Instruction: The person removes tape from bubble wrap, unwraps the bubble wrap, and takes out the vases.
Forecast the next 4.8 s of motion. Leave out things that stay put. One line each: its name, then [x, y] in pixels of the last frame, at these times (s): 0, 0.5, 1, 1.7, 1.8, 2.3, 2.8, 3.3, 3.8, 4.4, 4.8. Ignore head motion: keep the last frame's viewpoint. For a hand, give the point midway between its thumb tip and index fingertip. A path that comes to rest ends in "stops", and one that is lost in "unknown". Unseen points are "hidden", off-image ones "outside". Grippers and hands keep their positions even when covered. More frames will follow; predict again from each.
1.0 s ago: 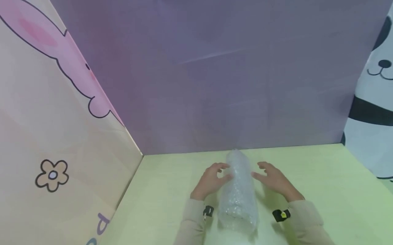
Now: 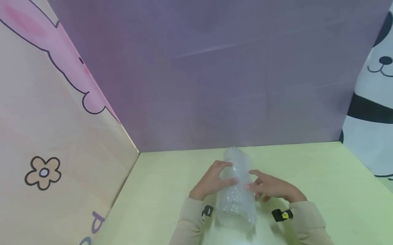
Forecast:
right hand: [248, 178] [249, 179] [249, 181] [249, 184] stops

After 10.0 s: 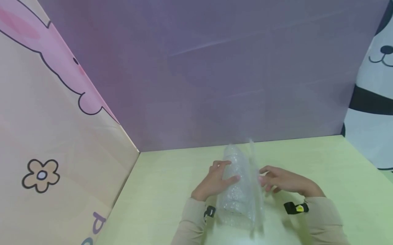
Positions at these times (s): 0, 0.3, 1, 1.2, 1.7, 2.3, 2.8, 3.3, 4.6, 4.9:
clear bubble wrap sheet: [240, 186] [241, 187] [245, 187] [246, 187] [249, 186] [253, 185] [258, 185] [262, 184] [258, 185] [258, 185]
right hand: [260, 177] [265, 180] [271, 182] [273, 184] [277, 187] [281, 184] [286, 183] [293, 182] [265, 174] [260, 179]

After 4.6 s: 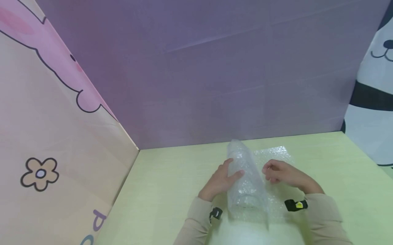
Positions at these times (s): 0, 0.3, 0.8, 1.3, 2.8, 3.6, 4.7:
left hand: [238, 164] [238, 164] [238, 164] [239, 164] [254, 176] [245, 170] [245, 180]
right hand: [264, 172] [260, 176] [258, 176] [258, 175] [256, 175] [255, 174] [258, 176]

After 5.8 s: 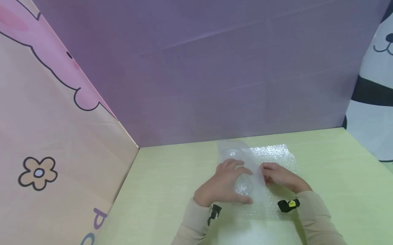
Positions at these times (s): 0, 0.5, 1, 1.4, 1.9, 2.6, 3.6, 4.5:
left hand: [252, 187] [246, 175] [242, 169] [239, 167] [236, 164] [232, 163] [228, 163] [223, 165]
right hand: [260, 173] [259, 173] [258, 174] [258, 174] [258, 174] [256, 173] [245, 169] [241, 171]

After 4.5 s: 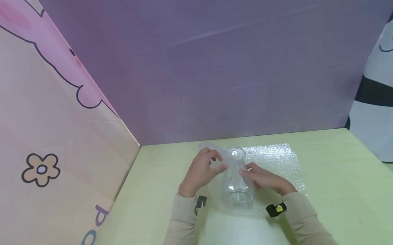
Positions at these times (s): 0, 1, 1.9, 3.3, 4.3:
left hand: [225, 164] [222, 164] [219, 161] [212, 162] [210, 166]

